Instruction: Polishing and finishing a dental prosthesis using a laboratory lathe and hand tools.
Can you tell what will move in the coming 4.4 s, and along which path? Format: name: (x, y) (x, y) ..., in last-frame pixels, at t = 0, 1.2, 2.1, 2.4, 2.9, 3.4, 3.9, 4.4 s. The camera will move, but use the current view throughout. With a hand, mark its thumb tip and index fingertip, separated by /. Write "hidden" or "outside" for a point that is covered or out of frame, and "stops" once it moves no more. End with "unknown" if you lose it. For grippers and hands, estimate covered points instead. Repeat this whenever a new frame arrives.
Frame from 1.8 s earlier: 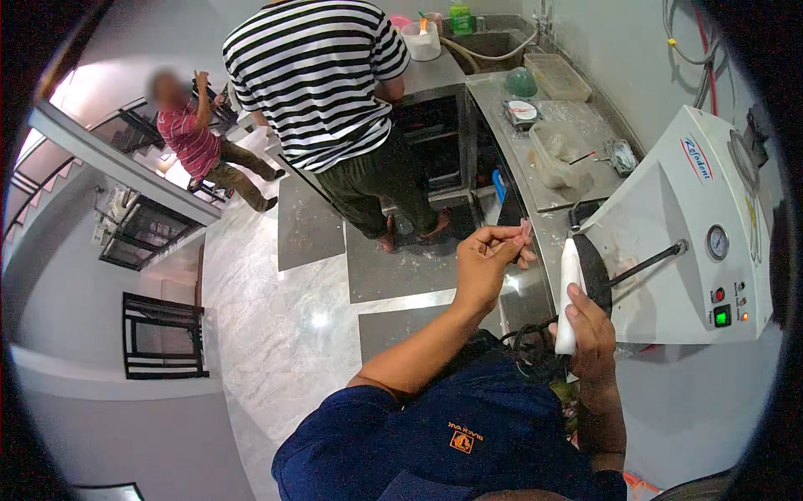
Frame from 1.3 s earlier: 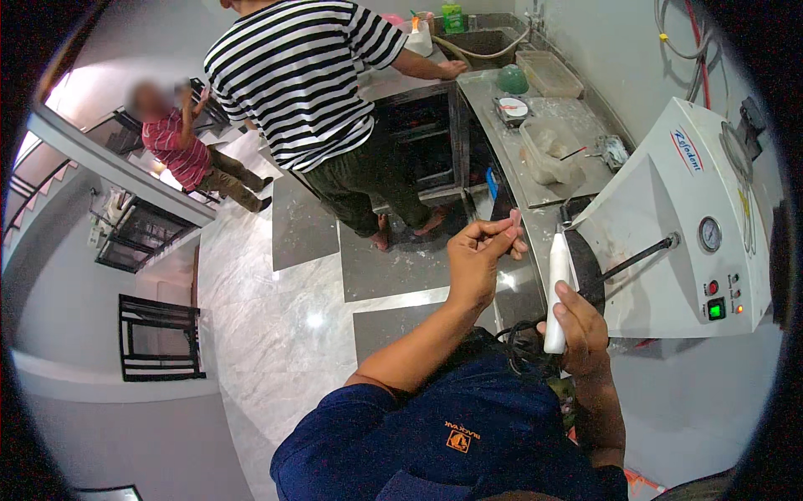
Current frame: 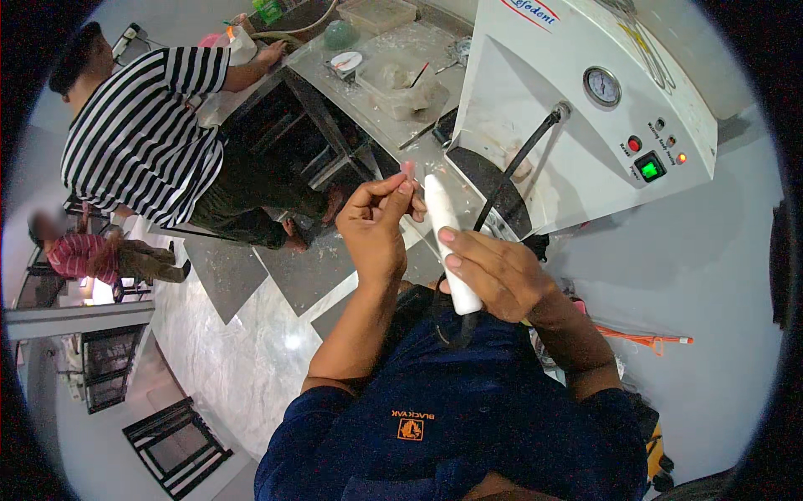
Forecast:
white steam cleaner handpiece with black hose: (450, 243) (432, 256) (439, 252) (429, 257) (429, 248) (428, 250) (434, 247) (428, 249)
left hand: (404, 183)/(401, 176) (380, 184)/(391, 176) (382, 190)/(395, 177) (382, 179)/(385, 175) stops
right hand: (453, 283)/(455, 259) (441, 288)/(429, 262) (448, 287)/(433, 260) (443, 290)/(427, 262) (437, 281)/(426, 252) (438, 281)/(428, 253) (442, 280)/(434, 252) (437, 280)/(427, 252)

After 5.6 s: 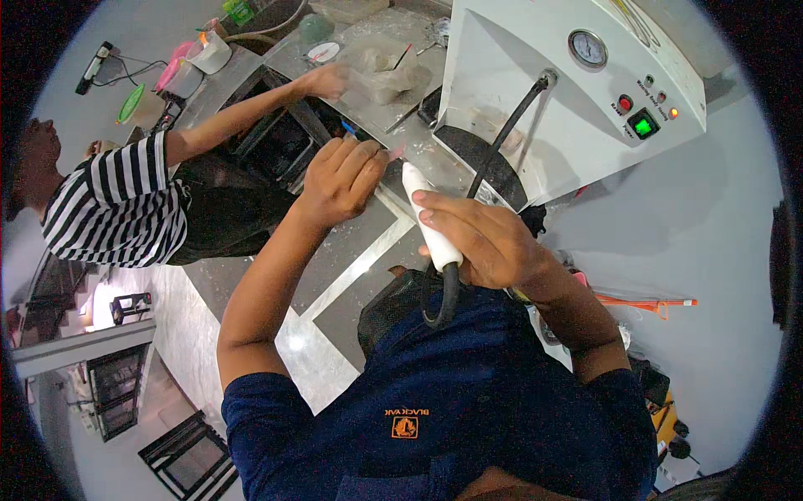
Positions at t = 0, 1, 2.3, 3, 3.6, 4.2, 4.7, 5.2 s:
small pink denture: (397, 153) (384, 149) (396, 146) (395, 143) (397, 145) (407, 142) (420, 138) (418, 129)
white steam cleaner handpiece with black hose: (430, 215) (458, 191) (434, 230) (432, 222) (421, 234) (442, 221) (454, 215) (491, 196)
left hand: (379, 170)/(385, 152) (369, 155)/(370, 153) (392, 159)/(396, 148) (392, 155)/(394, 141) (401, 167)/(406, 149) (402, 157)/(412, 140) (413, 152)/(423, 134) (409, 141)/(409, 139)
right hand: (431, 247)/(430, 215) (460, 241)/(457, 187) (442, 269)/(433, 239) (438, 264)/(432, 232) (431, 270)/(426, 244) (454, 262)/(448, 230) (460, 259)/(458, 225) (484, 241)/(489, 205)

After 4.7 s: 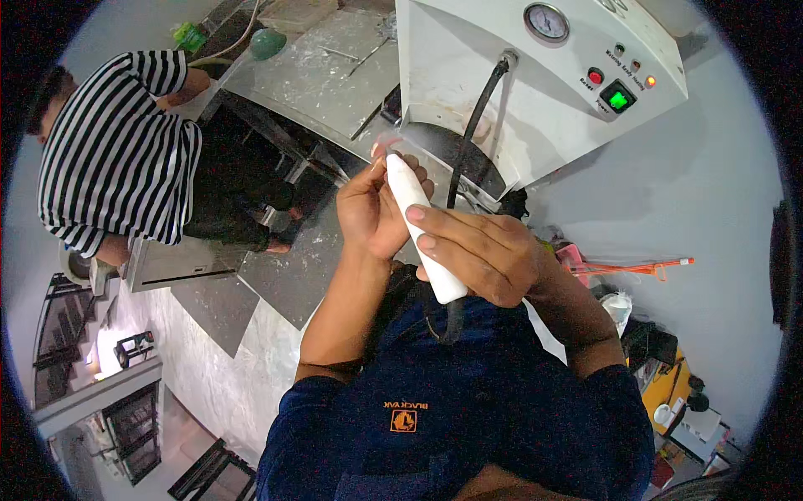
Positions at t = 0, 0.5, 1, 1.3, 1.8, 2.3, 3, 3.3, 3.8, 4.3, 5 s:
small pink denture: (381, 145) (379, 136) (392, 148) (378, 147) (377, 163) (375, 161) (386, 147) (391, 146) (382, 144) (390, 147) (390, 152)
white steam cleaner handpiece with black hose: (424, 227) (460, 200) (432, 212) (452, 205) (460, 210) (455, 213) (432, 221) (435, 222) (434, 225) (432, 220) (428, 230)
left hand: (376, 161)/(383, 141) (371, 150)/(371, 148) (371, 166)/(376, 145) (367, 163)/(369, 154) (357, 161)/(368, 168) (368, 173)/(366, 164) (372, 154)/(383, 162) (383, 154)/(391, 159) (381, 154)/(385, 159) (386, 157)/(383, 156) (393, 167)/(399, 165)
right hand: (437, 269)/(428, 238) (460, 247)/(459, 212) (436, 251)/(432, 216) (453, 240)/(450, 203) (461, 241)/(457, 207) (458, 245)/(454, 215) (448, 252)/(436, 221) (437, 256)/(440, 223) (442, 260)/(441, 231) (450, 251)/(433, 220) (434, 258)/(435, 232)

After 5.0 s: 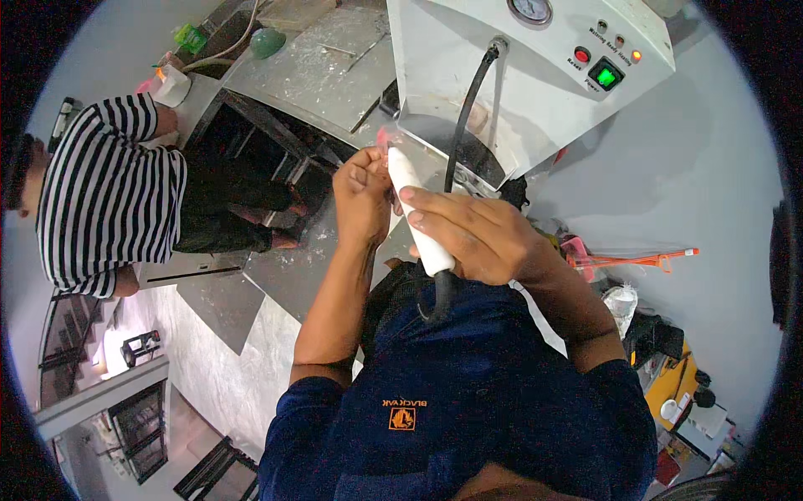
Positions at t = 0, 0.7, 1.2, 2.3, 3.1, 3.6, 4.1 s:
small pink denture: (384, 139) (350, 159) (363, 174) (352, 183) (376, 131) (372, 123) (362, 121)
white steam cleaner handpiece with black hose: (419, 210) (512, 171) (507, 126) (502, 119) (434, 194) (427, 197) (417, 189)
left hand: (387, 154)/(393, 153) (348, 183)/(363, 180) (355, 190)/(368, 196) (352, 197)/(347, 194) (371, 144)/(381, 150) (368, 137)/(377, 141) (357, 133)/(367, 137)
right hand: (426, 239)/(425, 211) (499, 192)/(517, 162) (496, 129)/(501, 106) (492, 125)/(498, 104) (437, 244)/(445, 201) (431, 248)/(441, 206) (418, 243)/(426, 200)

